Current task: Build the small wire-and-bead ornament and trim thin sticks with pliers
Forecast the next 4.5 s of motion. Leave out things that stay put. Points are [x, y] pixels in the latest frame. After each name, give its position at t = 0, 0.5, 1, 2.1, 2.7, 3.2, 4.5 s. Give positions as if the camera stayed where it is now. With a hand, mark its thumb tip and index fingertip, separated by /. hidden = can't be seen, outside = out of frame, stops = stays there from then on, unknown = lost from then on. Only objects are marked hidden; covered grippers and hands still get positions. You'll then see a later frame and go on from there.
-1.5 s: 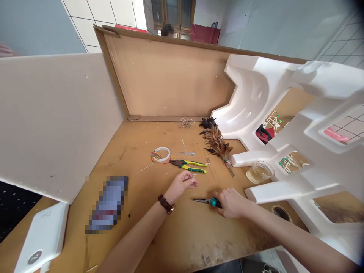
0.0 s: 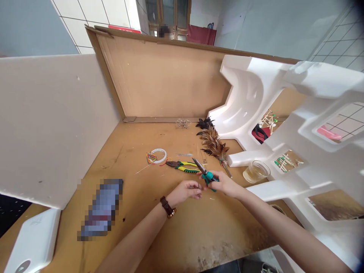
teal-handled needle-nose pliers: [207, 176] [212, 173] [219, 183] [211, 184] [213, 185] [213, 185] [211, 197]
thin pale stick: [198, 171] [192, 176] [193, 172] [201, 183] [201, 184] [202, 184] [190, 175]
left hand: [202, 192]/[202, 191] [193, 183]/[197, 184] [197, 188]/[199, 183] [203, 199]/[207, 196] [203, 201]/[207, 198] [202, 201]/[207, 198] [194, 182]/[196, 182]
right hand: [210, 186]/[202, 181] [212, 184]/[203, 175] [222, 191]/[216, 187] [218, 192]/[214, 195] [219, 192]/[214, 195] [220, 193]/[217, 195] [219, 204]/[218, 201]

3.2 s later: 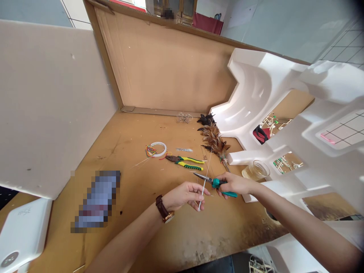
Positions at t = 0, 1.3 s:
teal-handled needle-nose pliers: [216, 183] [211, 194]
thin pale stick: [205, 181] [193, 172]
left hand: [205, 198]/[210, 196] [198, 179]/[199, 179]
right hand: [222, 191]/[219, 193] [220, 201]/[219, 199]

